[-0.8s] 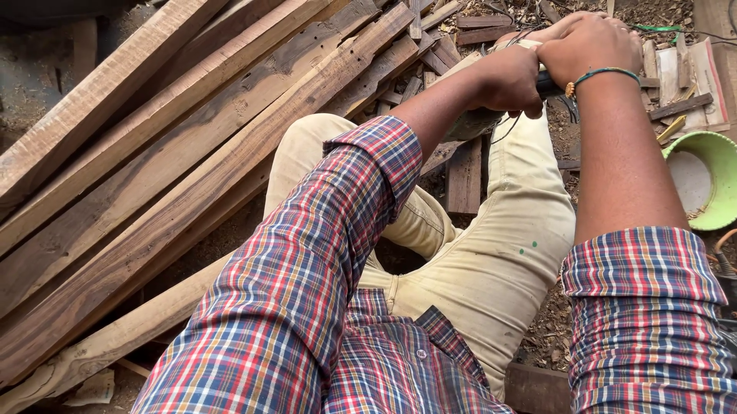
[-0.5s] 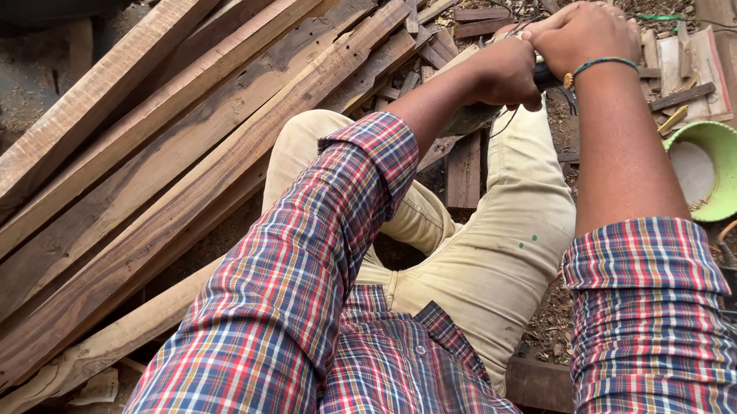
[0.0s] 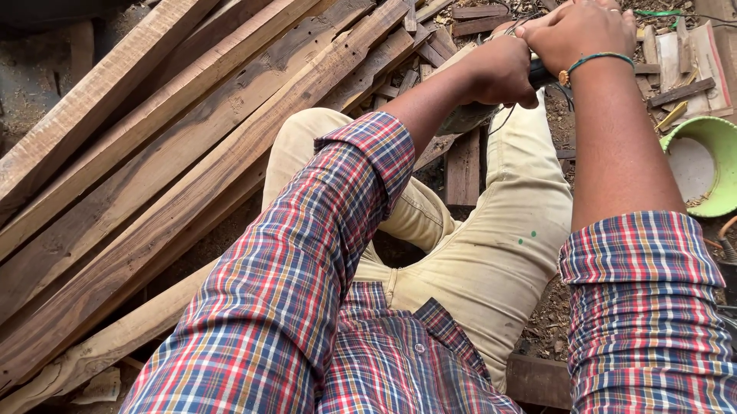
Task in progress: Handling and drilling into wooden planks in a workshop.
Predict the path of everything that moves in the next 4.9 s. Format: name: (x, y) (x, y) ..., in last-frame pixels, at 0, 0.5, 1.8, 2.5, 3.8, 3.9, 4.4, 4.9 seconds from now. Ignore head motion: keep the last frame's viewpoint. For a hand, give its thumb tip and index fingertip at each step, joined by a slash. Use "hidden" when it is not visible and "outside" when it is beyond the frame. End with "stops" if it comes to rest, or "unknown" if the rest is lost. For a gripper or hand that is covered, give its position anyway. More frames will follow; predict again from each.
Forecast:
right hand: (517, 29)/(549, 26) (521, 35)/(549, 23) (523, 37)/(551, 15) (521, 35)/(550, 19) (523, 34)/(551, 16) (521, 35)/(550, 20) (526, 36)/(563, 19) (524, 36)/(567, 24)

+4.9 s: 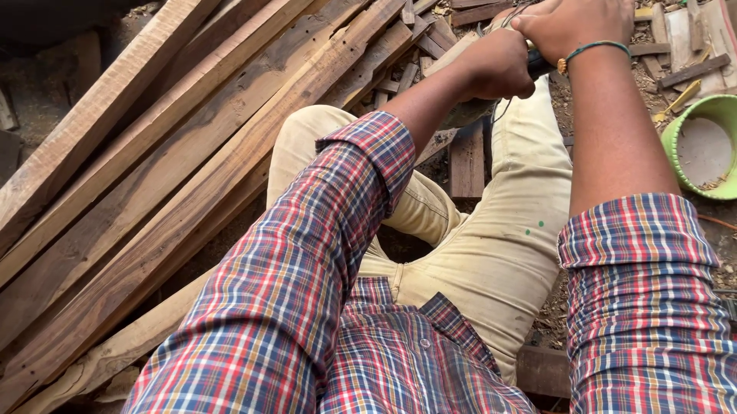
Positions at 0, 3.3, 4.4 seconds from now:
dark electric drill: (537, 62) (531, 67) (484, 97)
left hand: (523, 90)/(511, 85) (521, 92)/(509, 83) (481, 122)/(464, 78)
right hand: (521, 22)/(565, 7) (532, 17)/(553, 14) (511, 111)/(503, 88)

